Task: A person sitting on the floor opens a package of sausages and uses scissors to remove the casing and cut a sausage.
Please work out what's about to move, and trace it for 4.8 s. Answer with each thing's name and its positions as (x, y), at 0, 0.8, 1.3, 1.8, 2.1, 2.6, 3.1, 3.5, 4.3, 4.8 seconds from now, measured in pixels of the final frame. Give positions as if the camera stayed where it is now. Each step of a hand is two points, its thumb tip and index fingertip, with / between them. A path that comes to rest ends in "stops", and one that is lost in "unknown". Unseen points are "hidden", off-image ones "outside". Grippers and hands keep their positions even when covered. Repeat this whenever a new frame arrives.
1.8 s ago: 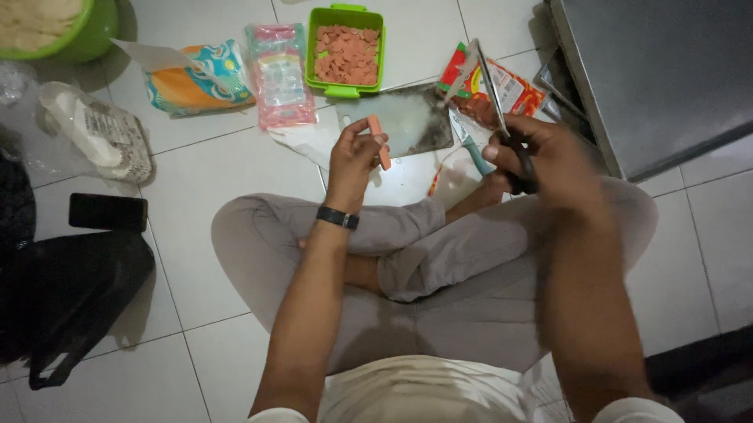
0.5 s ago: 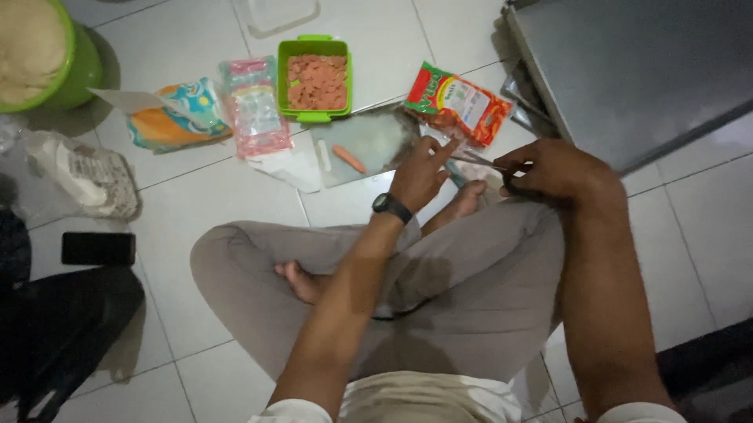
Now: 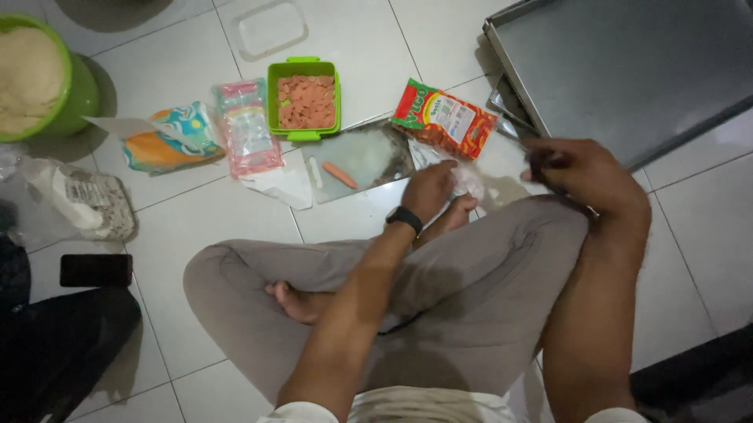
black-handled scissors: (535, 135) (502, 132) (501, 129) (514, 107) (433, 121) (378, 175) (373, 188) (371, 189) (359, 201) (361, 201)
pink sausage: hidden hidden hidden (376, 156) (335, 157) (304, 162) (291, 179) (298, 186) (307, 194) (309, 191)
left hand: (451, 178)/(456, 167) (446, 153)/(443, 147) (451, 146)/(443, 136) (364, 158)/(360, 145) (319, 158)/(308, 134) (297, 168)/(274, 142) (311, 188)/(258, 146) (321, 193)/(282, 153) (319, 199)/(318, 180) (312, 200)/(318, 188)
right hand: (535, 175)/(521, 149) (511, 163)/(503, 128) (513, 160)/(503, 128) (504, 133)/(514, 106) (419, 147)/(429, 109) (366, 210)/(374, 154) (364, 228)/(371, 171) (363, 234)/(369, 176) (361, 235)/(362, 188) (374, 226)/(360, 188)

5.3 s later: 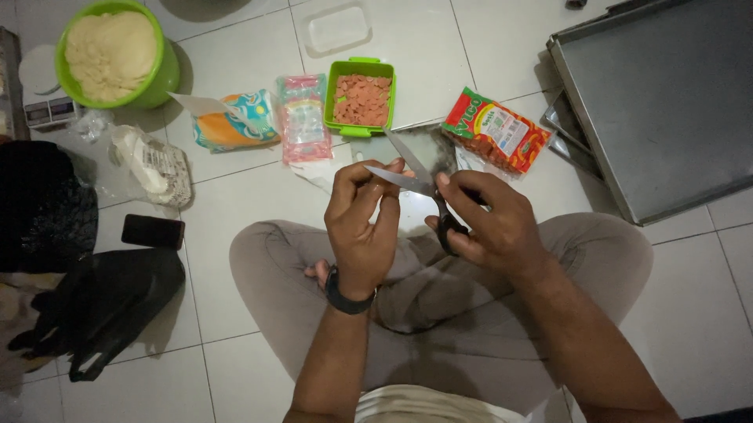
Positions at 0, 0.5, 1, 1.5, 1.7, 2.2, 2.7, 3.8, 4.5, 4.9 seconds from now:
black-handled scissors: (433, 192) (431, 191) (429, 191) (427, 193) (426, 195) (423, 194) stops
pink sausage: (392, 173) (389, 174) (385, 174) (383, 175) (375, 178) (362, 184) (368, 191) (357, 185) (349, 180) (351, 178)
left hand: (392, 183)/(403, 170) (392, 184)/(403, 175) (393, 184)/(402, 179) (391, 184)/(399, 178) (391, 179)/(395, 175) (376, 184)/(373, 168) (386, 191)/(380, 178) (375, 185)/(373, 170) (372, 178)/(369, 169) (373, 176)/(369, 169)
right hand: (436, 213)/(436, 179) (438, 215)/(434, 179) (435, 219)/(433, 182) (434, 222)/(431, 183) (434, 221)/(429, 184) (436, 224)/(428, 186) (435, 220)/(426, 185) (432, 235)/(425, 193) (421, 236)/(421, 198) (423, 234)/(423, 195)

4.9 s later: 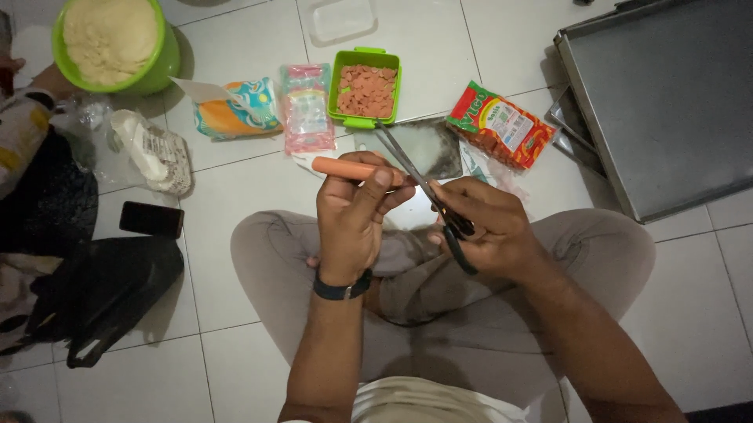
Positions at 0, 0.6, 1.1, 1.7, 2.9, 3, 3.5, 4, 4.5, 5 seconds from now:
black-handled scissors: (428, 193) (433, 196) (436, 190) (426, 203) (419, 200) (420, 201) (420, 203) (417, 204) (415, 213) (421, 208)
pink sausage: (358, 170) (354, 173) (348, 176) (359, 180) (364, 172) (364, 172) (370, 166) (345, 171) (336, 167) (352, 176)
left hand: (380, 170)/(376, 162) (382, 171)/(375, 160) (369, 176)/(362, 157) (375, 183)/(361, 164) (372, 180)/(355, 156) (371, 181)/(356, 155) (370, 177)/(349, 137) (374, 180)/(290, 139) (345, 172)/(314, 161) (331, 173)/(343, 158)
right hand: (429, 230)/(431, 190) (431, 235)/(434, 192) (430, 232)/(434, 172) (420, 245)/(421, 187) (420, 238)/(422, 190) (423, 241)/(423, 192) (423, 244)/(421, 195) (427, 252)/(418, 196) (427, 249)/(414, 203) (423, 247)/(424, 199)

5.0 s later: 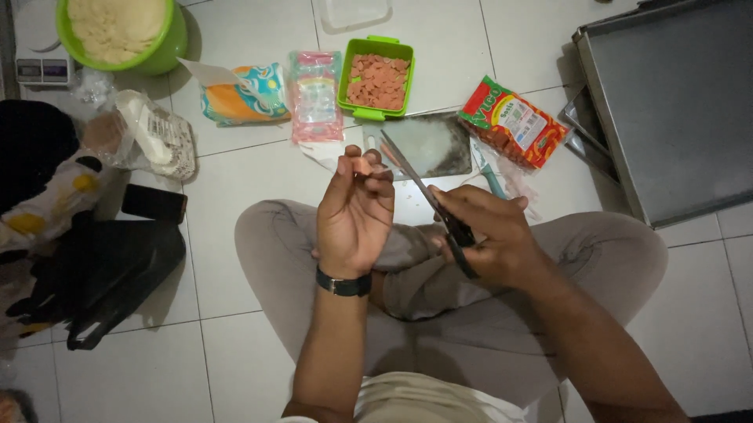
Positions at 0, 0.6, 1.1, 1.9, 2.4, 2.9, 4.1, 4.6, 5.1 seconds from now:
black-handled scissors: (432, 201) (453, 199) (444, 205) (441, 208) (459, 192) (471, 176) (494, 189) (477, 205) (457, 216)
pink sausage: (361, 166) (370, 184) (354, 170) (328, 150) (334, 147) (344, 167) (361, 173) (341, 147) (348, 152)
left hand: (340, 162)/(353, 147) (376, 185)/(353, 127) (372, 168)/(335, 157) (308, 161)/(314, 153) (319, 170)/(332, 145) (324, 169)/(346, 162) (361, 164)/(356, 167) (321, 155)/(319, 171) (351, 164)/(336, 155)
right hand: (432, 241)/(436, 192) (445, 231)/(447, 184) (443, 239)/(441, 193) (444, 244)/(438, 199) (458, 231)/(455, 178) (463, 221)/(465, 169) (492, 239)/(485, 186) (487, 254)/(470, 202) (472, 253)/(444, 210)

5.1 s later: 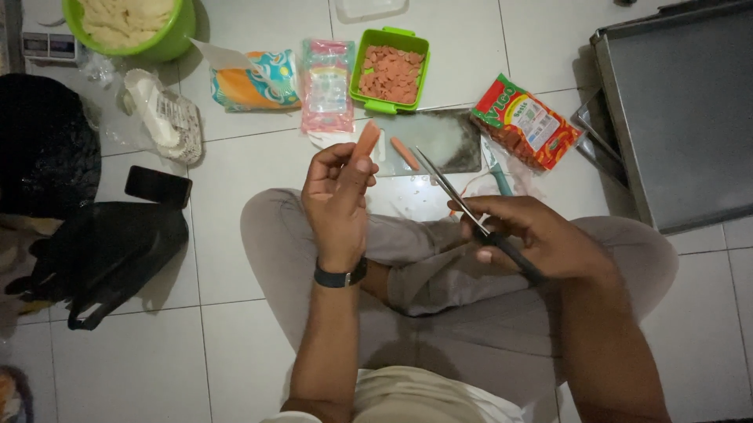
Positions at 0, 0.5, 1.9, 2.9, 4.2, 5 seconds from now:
black-handled scissors: (469, 214) (470, 202) (493, 200) (545, 147) (478, 186) (462, 199)
pink sausage: (364, 145) (380, 161) (383, 173) (476, 176) (429, 170) (390, 161)
left hand: (366, 156)/(351, 146) (381, 168)/(359, 149) (425, 180)/(391, 187) (480, 192)/(488, 176) (439, 166)/(436, 148) (403, 149)/(390, 142)
right hand: (483, 252)/(456, 207) (482, 246)/(462, 192) (504, 247)/(483, 188) (527, 178)/(539, 126) (474, 224)/(481, 171) (468, 232)/(463, 191)

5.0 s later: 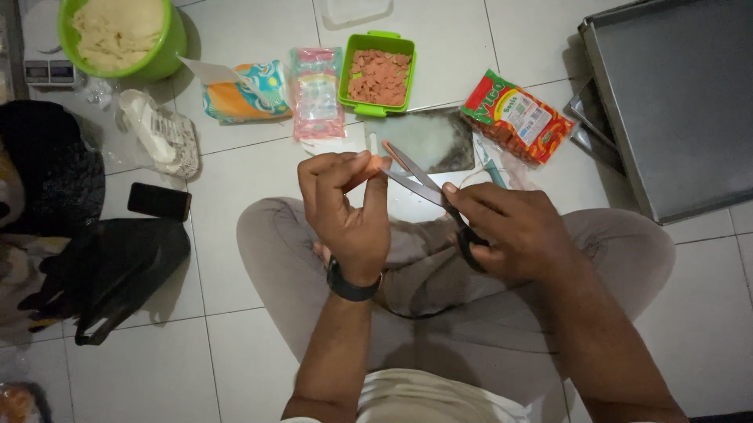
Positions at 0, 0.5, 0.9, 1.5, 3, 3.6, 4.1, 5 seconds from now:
pink sausage: (368, 168) (365, 179) (365, 177) (367, 177) (396, 187) (403, 190) (404, 193) (398, 181)
left hand: (381, 156)/(366, 149) (396, 174)/(367, 159) (386, 172)/(364, 163) (394, 172)/(372, 163) (416, 186)/(402, 180) (416, 193)/(405, 185) (415, 194)/(407, 185) (401, 181)/(397, 169)
right hand: (453, 234)/(445, 193) (461, 239)/(447, 196) (460, 241)/(443, 195) (465, 241)/(448, 194) (452, 236)/(444, 193) (450, 243)/(439, 200) stops

